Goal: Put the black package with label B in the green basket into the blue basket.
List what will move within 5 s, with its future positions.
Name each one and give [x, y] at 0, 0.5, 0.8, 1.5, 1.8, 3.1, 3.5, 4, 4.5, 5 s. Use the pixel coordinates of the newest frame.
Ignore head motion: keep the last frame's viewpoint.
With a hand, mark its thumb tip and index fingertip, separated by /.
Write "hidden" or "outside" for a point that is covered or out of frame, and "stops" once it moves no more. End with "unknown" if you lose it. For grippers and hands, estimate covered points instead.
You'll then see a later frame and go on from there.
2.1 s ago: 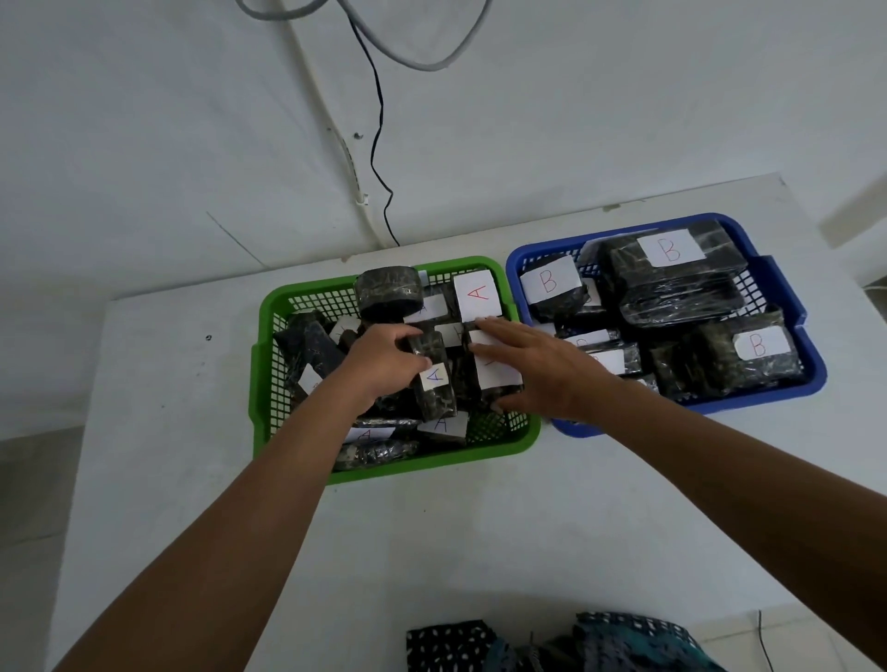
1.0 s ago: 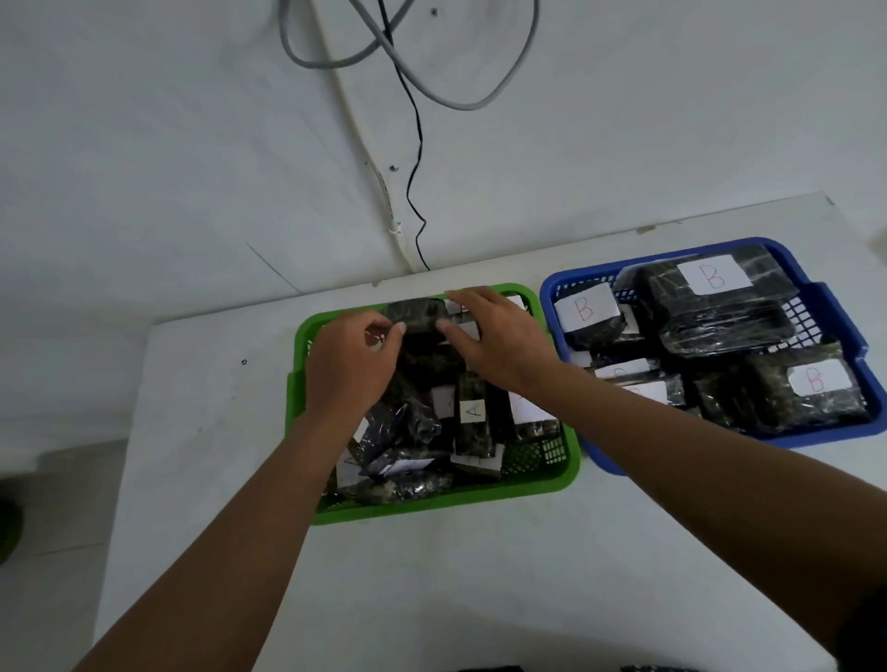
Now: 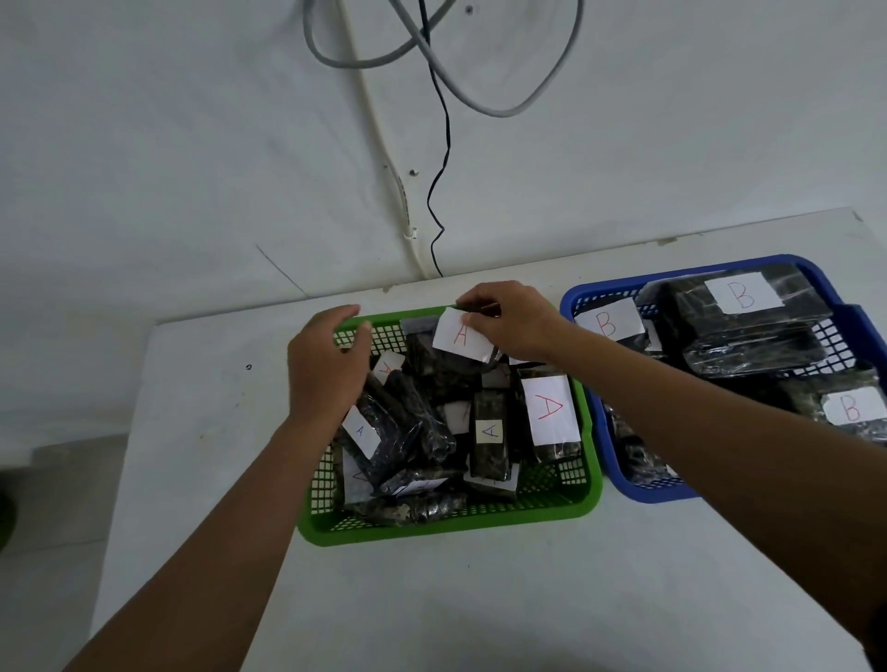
flat black pouch with blue A label: [371, 430] [371, 430] [371, 430] [371, 430] [360, 427] [467, 326] [508, 411] [504, 417] [512, 397] [512, 397]
rectangular black package with black A label: [423, 416] [423, 416] [423, 416] [423, 416] [423, 416] [423, 416] [423, 416] [423, 416] [423, 416] [398, 417]
left hand: [364, 321]/[357, 305] [302, 365]/[297, 340] stops
right hand: [466, 315]/[461, 301] [413, 374]/[410, 360] [444, 366]/[447, 316] [463, 377]/[449, 318] [381, 394]/[386, 380] [488, 316]/[505, 267] [535, 390]/[544, 347] [512, 414]/[536, 363] [421, 403]/[426, 362] [398, 412]/[371, 375]

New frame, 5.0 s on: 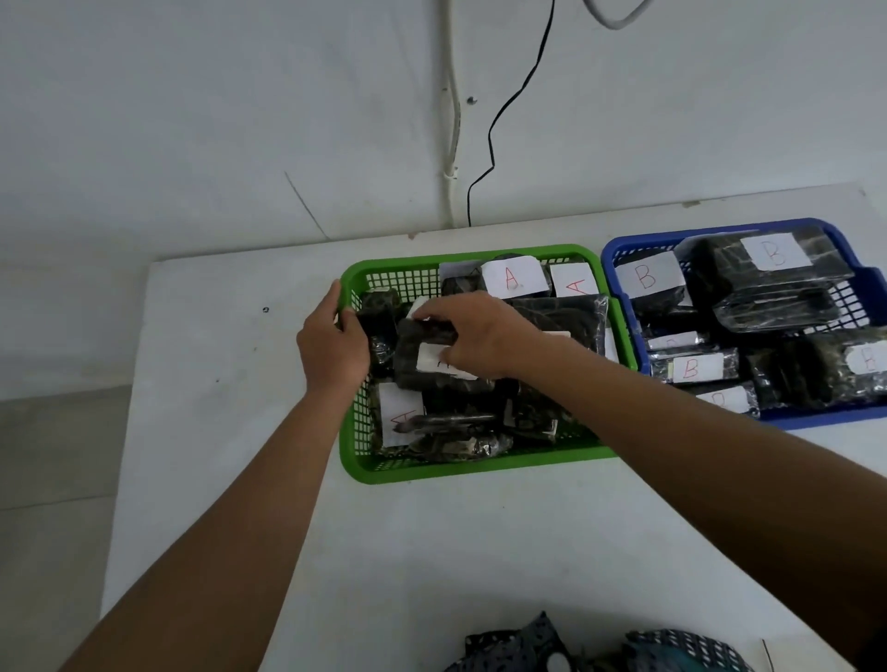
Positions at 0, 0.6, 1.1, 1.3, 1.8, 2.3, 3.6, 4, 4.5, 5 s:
rectangular black package with black A label: [443, 359] [419, 389] stops
slim black package labeled B: hidden [388, 330] [408, 324] [404, 357] [409, 366] [452, 321] [678, 330] stops
left hand: [342, 310]/[333, 282] [340, 308]/[337, 280] [340, 310]/[336, 281] [341, 310]/[334, 279] [339, 310]/[335, 281] [414, 274]/[417, 270] [658, 378]/[628, 343] [655, 381]/[627, 345] [675, 330]/[649, 295] [379, 330]/[356, 296]
right hand: [446, 353]/[417, 315] [372, 289]/[377, 311] [387, 313]/[394, 301] [405, 394]/[402, 370] [409, 383]/[393, 296] [452, 313]/[458, 281] [706, 330]/[698, 308] [707, 333]/[689, 302] [715, 313]/[704, 275] [485, 311]/[474, 255]

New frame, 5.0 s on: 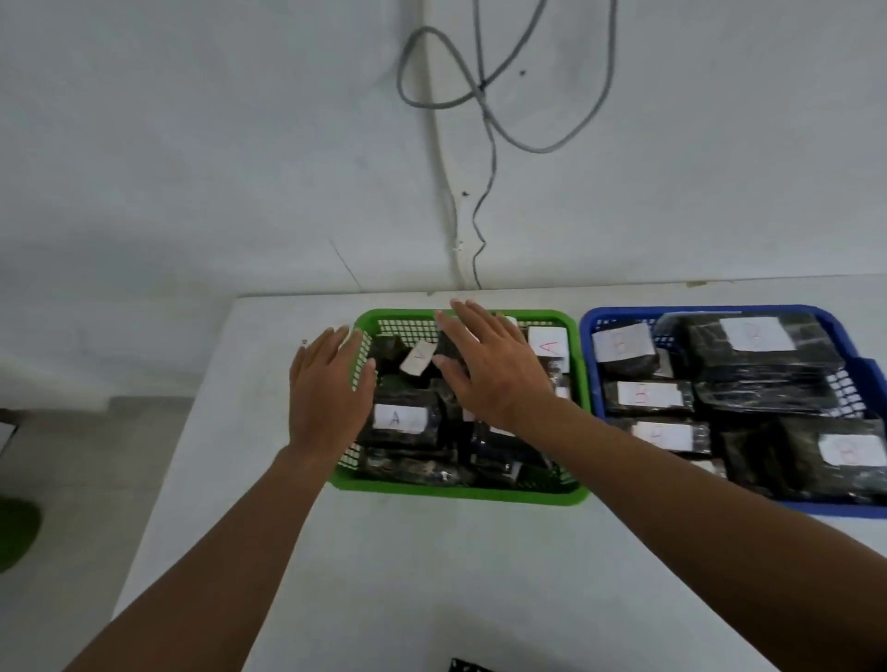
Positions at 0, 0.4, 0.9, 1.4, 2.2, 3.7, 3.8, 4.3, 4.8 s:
wide black package labeled B: hidden hidden hidden hidden hidden [389, 390] [397, 379] [610, 358] [709, 426]
left hand: [364, 362]/[352, 333] [346, 370]/[348, 353] [341, 369]/[350, 358] [341, 368]/[351, 360] [340, 368]/[351, 362] [345, 368]/[352, 358] [345, 366]/[337, 350] [581, 349]/[575, 332] [695, 403]/[687, 383]
right hand: [440, 354]/[440, 309] [380, 346]/[390, 330] [378, 379]/[383, 360] [385, 378]/[386, 344] [400, 371]/[398, 349] [413, 378]/[414, 368] [414, 382]/[426, 363] [623, 390]/[640, 338] outside

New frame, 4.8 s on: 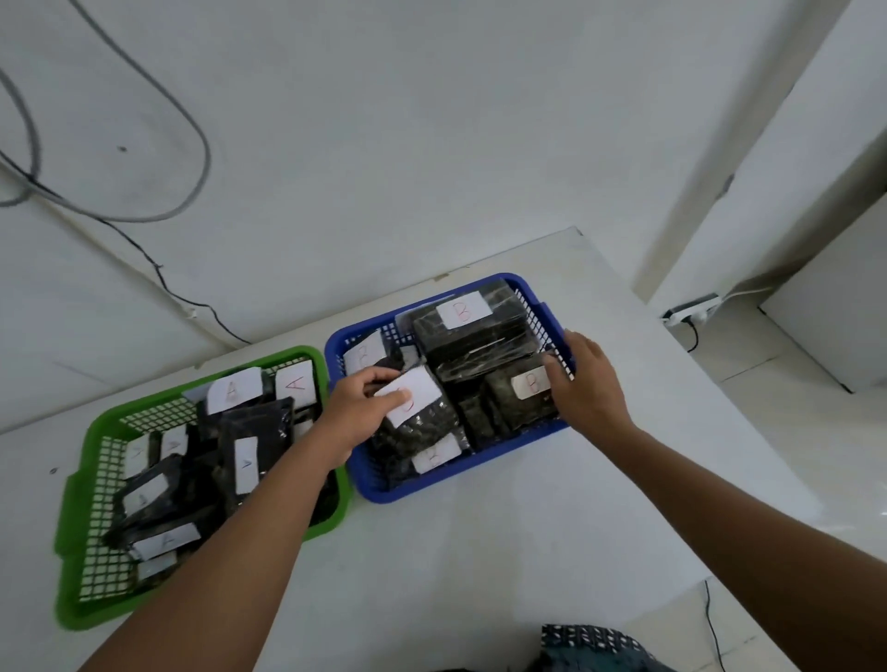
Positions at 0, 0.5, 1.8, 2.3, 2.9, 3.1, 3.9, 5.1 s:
rectangular black package with black A label: [146, 495] [146, 495] [146, 495] [131, 510] [133, 509] [80, 521] [73, 540] [73, 540]
wide black package labeled B: [413, 409] [456, 415] [447, 414] stops
slim black package with red A label: [166, 540] [166, 540] [166, 540] [166, 540] hidden hidden [135, 550] [147, 507]
left hand: [408, 391]/[403, 375] [450, 395]/[441, 379] [76, 540]/[52, 510] [60, 545]/[41, 511] stops
right hand: [548, 355]/[560, 333] [560, 337]/[551, 349] [129, 500]/[125, 458] [149, 525]/[165, 469] [164, 497]/[167, 467] [123, 525]/[118, 506] [130, 559]/[97, 551] [131, 499]/[141, 492]

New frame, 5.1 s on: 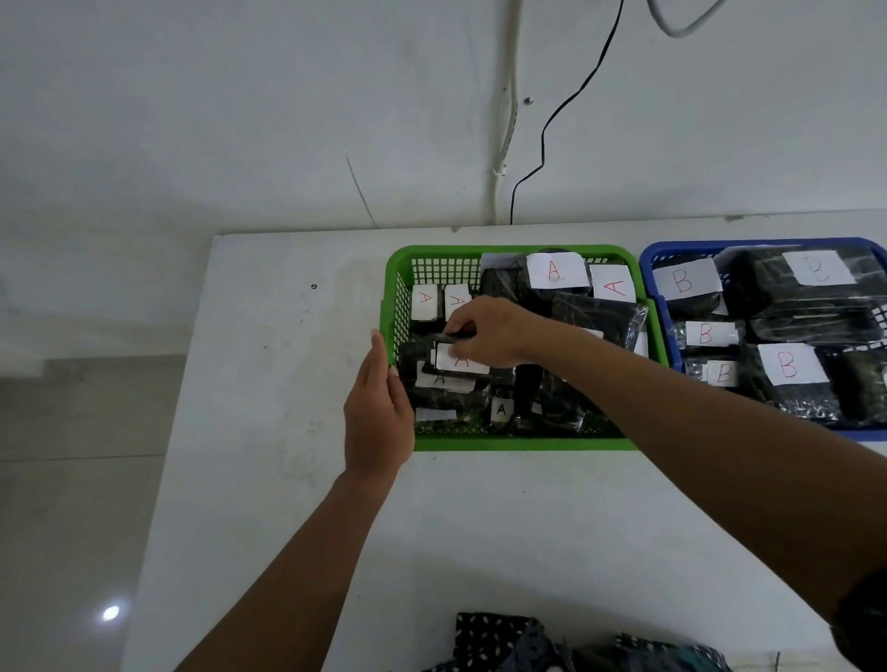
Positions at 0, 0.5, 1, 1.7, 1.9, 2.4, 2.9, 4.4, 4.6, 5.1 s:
round black package labeled A: [557, 276] [557, 276] [552, 278] [487, 296] [486, 298] [502, 316] stops
flat black pouch with blue A label: [596, 330] [596, 330] [596, 330] [596, 330] [596, 330] [558, 372] [587, 356] [458, 400] stops
slim black package with red A label: [467, 360] [437, 293] stops
narrow black package with small A label: hidden hidden hidden hidden hidden hidden hidden [556, 366] [551, 362] [549, 305]
left hand: [393, 367]/[373, 329] [394, 367]/[374, 329] [393, 366]/[375, 327] [386, 331]/[371, 307] [387, 331]/[373, 307] stops
right hand: [450, 347]/[446, 342] [439, 284]/[431, 277] [521, 289]/[517, 259] [464, 328]/[465, 267] [466, 334]/[463, 270] [509, 373]/[543, 307] [542, 329]/[558, 284] [529, 379]/[554, 348] [533, 375]/[541, 338] [549, 319]/[531, 284]

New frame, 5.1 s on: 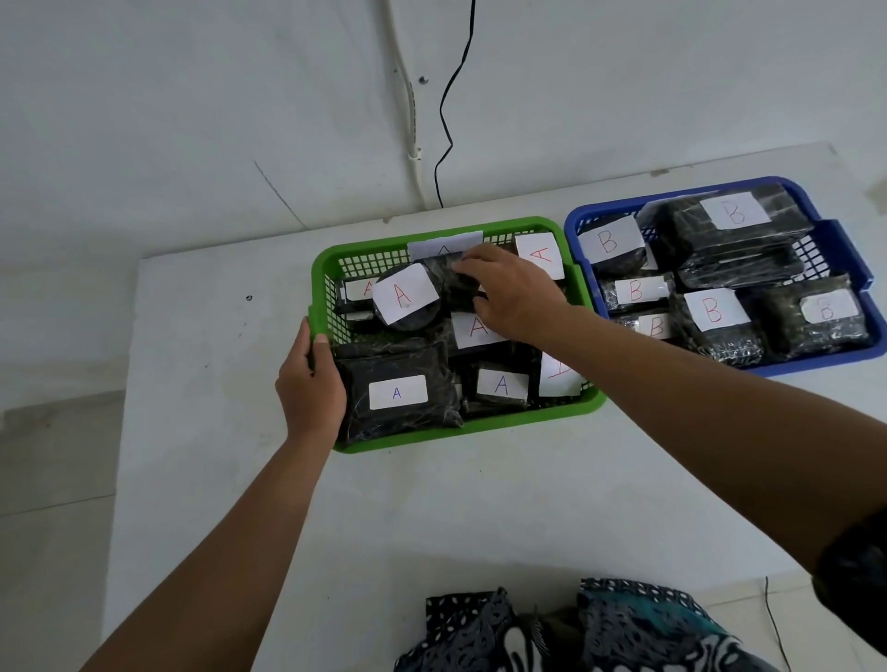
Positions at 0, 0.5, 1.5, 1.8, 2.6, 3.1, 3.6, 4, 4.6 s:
narrow black package with small A label: [468, 284] [468, 301] [475, 322] [475, 322] [475, 322] [475, 299] [480, 301] [492, 306] [479, 345]
right hand: [478, 298]/[456, 265] [465, 323]/[444, 292] [489, 403]/[462, 364] [490, 396]/[460, 380] [489, 397]/[465, 366] [477, 327]/[461, 291] [484, 306]/[463, 253] [493, 298]/[484, 249] [496, 327]/[499, 314]

